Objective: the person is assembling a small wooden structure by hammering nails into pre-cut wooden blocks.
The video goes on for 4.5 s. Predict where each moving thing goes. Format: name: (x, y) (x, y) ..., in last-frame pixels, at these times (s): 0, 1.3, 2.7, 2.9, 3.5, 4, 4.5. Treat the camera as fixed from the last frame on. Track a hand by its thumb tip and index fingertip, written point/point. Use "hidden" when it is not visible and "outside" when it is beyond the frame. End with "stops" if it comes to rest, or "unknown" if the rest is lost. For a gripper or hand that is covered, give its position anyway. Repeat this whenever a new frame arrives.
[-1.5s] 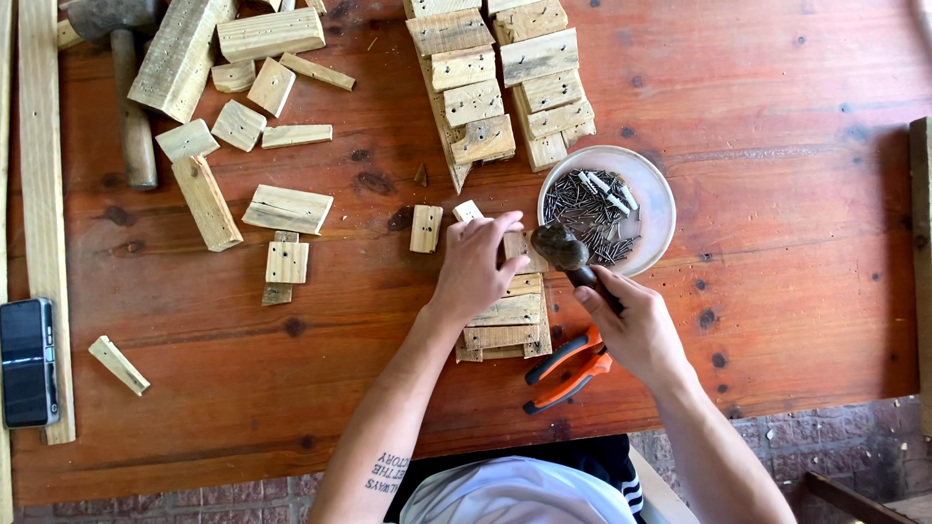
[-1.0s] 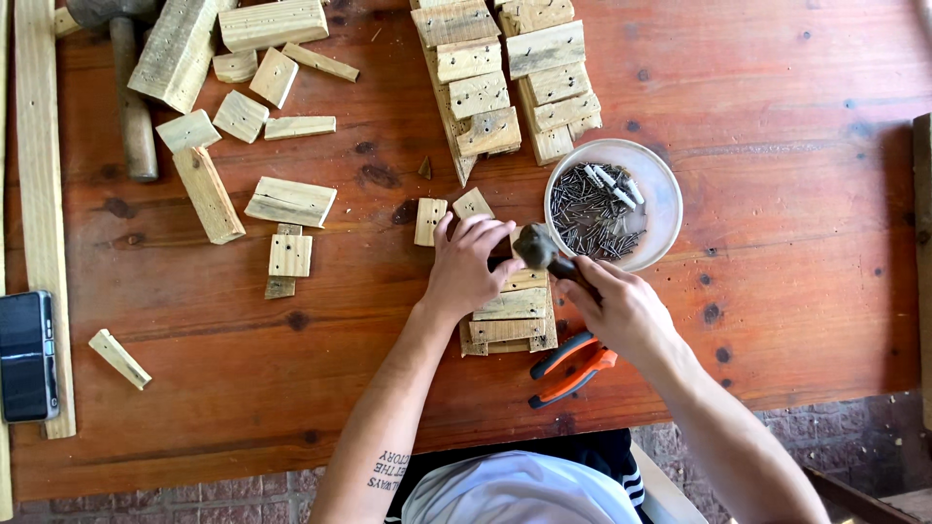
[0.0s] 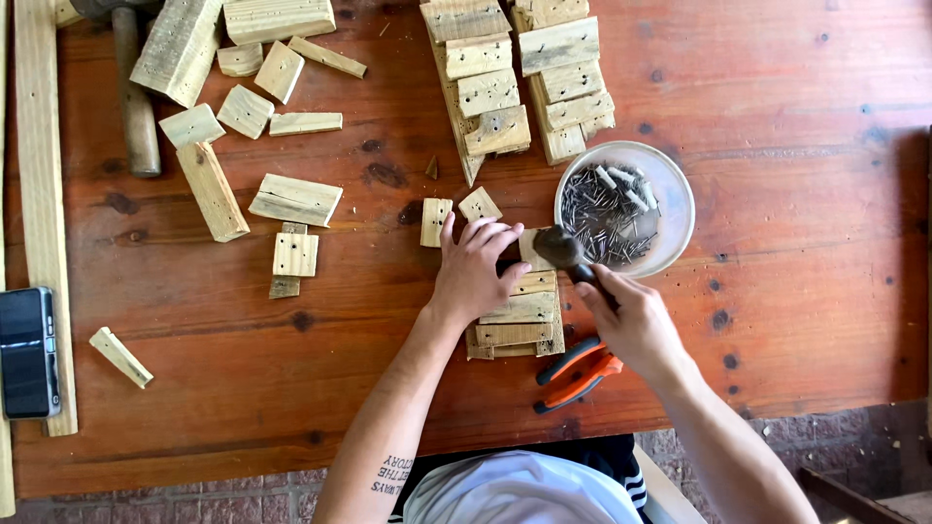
ball-peen hammer: (580, 271) (696, 325) (670, 327) (670, 325) (662, 327) (642, 321) (579, 283)
small square wooden block with holes: (479, 207) (498, 248) stops
left hand: (526, 267)/(521, 228) (498, 273)/(498, 230) (602, 210)/(602, 207) (621, 207)/(615, 208) (516, 235)/(519, 230) (497, 251)/(498, 246) (496, 253)/(504, 252)
right hand: (585, 292)/(590, 267) (698, 336)/(684, 334) (671, 338)/(660, 322) (673, 336)/(662, 328) (666, 339)/(656, 320) (644, 335)/(635, 329) (579, 298)/(573, 279)

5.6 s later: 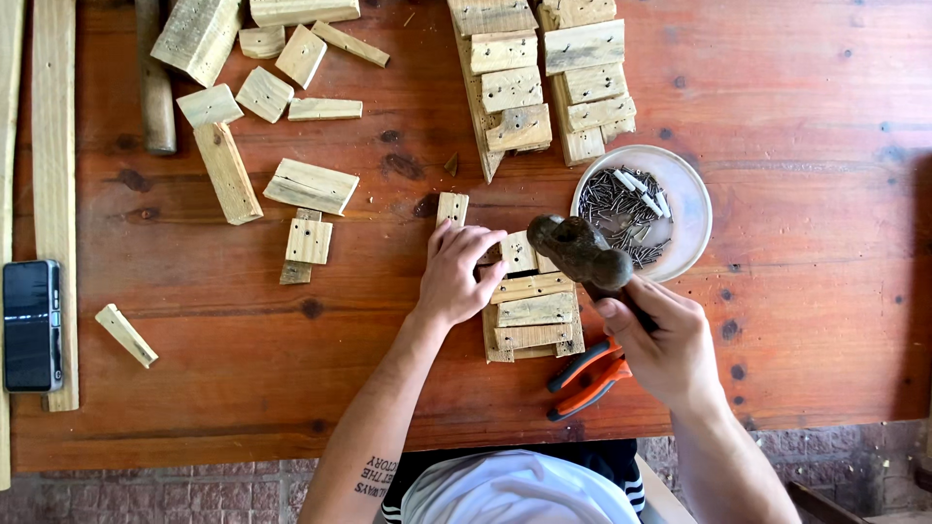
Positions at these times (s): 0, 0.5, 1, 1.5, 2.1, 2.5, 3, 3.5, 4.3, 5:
ball-peen hammer: (603, 285) (581, 279) (566, 252) (569, 257) (563, 266) (557, 273) (558, 276) (648, 313) (676, 344) (650, 347)
small rectangular wooden block with two holes: (451, 211) (451, 211) (451, 211) (451, 211) (451, 211) (451, 211) (451, 211) (451, 217) (484, 256) (478, 253)
left hand: (503, 262)/(504, 232) (503, 266)/(501, 237) (504, 265)/(515, 235) (505, 268)/(513, 237) (506, 271)/(506, 234) (507, 268)/(506, 232) (509, 269)/(508, 230) (456, 245)/(451, 206) (490, 272)/(492, 241) (610, 212)/(633, 221)
right hand: (605, 299)/(602, 288) (579, 293)/(581, 266) (567, 270)/(567, 251) (572, 271)/(574, 255) (572, 285)/(573, 263) (563, 289)/(565, 273) (569, 289)/(572, 282) (648, 326)/(645, 307) (679, 354)/(669, 358) (652, 360)/(653, 334)

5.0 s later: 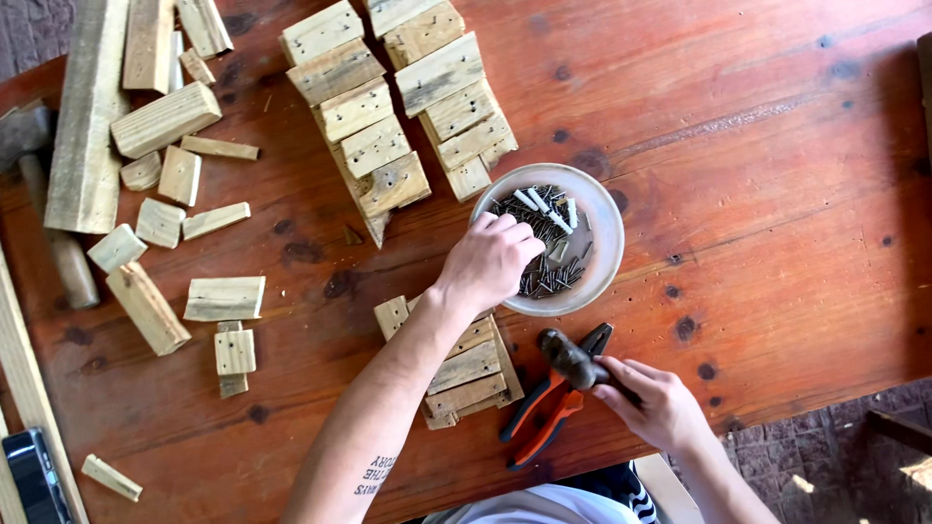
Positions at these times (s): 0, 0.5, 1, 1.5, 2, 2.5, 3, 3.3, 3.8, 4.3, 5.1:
left hand: (513, 248)/(543, 248) (527, 252)/(547, 240) (554, 249)/(577, 233) (584, 254)/(596, 232) (590, 249)/(587, 242) (577, 251)/(584, 258) (584, 266)/(579, 268) (575, 266)/(580, 270) (576, 242)/(578, 252) (383, 318)/(379, 310) (391, 331)/(387, 326)
right hand: (599, 390)/(599, 358) (596, 391)/(597, 358) (595, 389)/(596, 357) (595, 388)/(596, 355) (594, 387)/(595, 355) (595, 386)/(595, 355) (596, 385)/(594, 355) (596, 385)/(594, 355) (596, 385)/(593, 358) (602, 382)/(603, 357) (607, 372)/(602, 350)

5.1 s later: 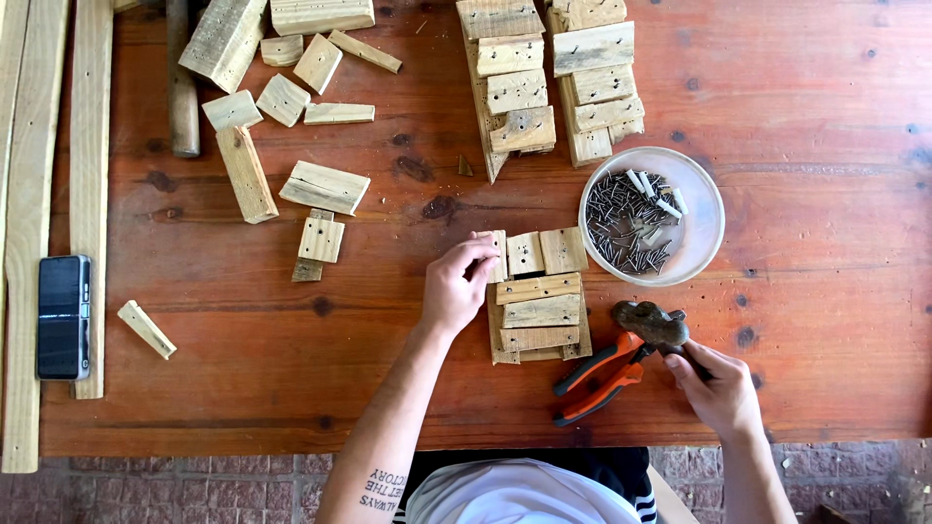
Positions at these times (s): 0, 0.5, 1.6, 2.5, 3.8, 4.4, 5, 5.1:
ball-peen hammer: (674, 348) (637, 329) (550, 280) (537, 276) (745, 344) (753, 350) stops
small square wooden slat structure: (539, 298) (539, 298) (539, 298) (539, 298) (539, 298) (536, 296) (476, 294) (457, 277)
small square wooden block with holes: (524, 253) (524, 253) (524, 253) (524, 253) (524, 253) (528, 249) (455, 253) (436, 235)
small rectangular wooden block with two holes: (494, 256) (494, 256) (494, 256) (494, 256) (494, 256) (494, 248) (424, 261) (404, 244)
left hand: (495, 260)/(496, 253) (502, 256)/(498, 248) (496, 276)/(485, 234) (499, 277)/(485, 232) (480, 299)/(471, 263) (502, 368)/(488, 337) (450, 365)/(439, 345) (434, 347)/(423, 326)
right hand: (673, 359)/(668, 340) (631, 341)/(625, 349) (552, 296)/(551, 280) (543, 292)/(545, 271) (729, 360)/(750, 337) (583, 361)/(585, 331) (535, 344)/(529, 316) (518, 324)/(511, 299)

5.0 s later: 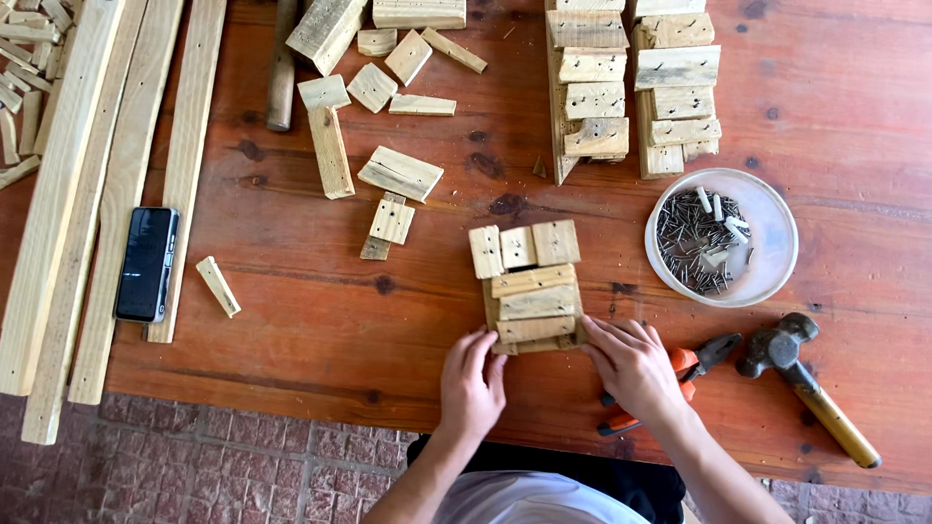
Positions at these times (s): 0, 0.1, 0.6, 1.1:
small square wooden slat structure: (533, 290) (517, 271) (475, 168) (477, 131)
small square wooden block with holes: (517, 247) (500, 228) (462, 125) (470, 87)
small rectangular wooden block with two holes: (486, 252) (470, 233) (432, 131) (442, 86)
left hand: (501, 355)/(493, 334) (486, 335)/(479, 313) (450, 228)/(442, 211) (558, 202)/(544, 200)
right hand: (584, 347)/(582, 318) (570, 325)/(566, 299) (527, 220)/(523, 203) (560, 233)/(559, 231)

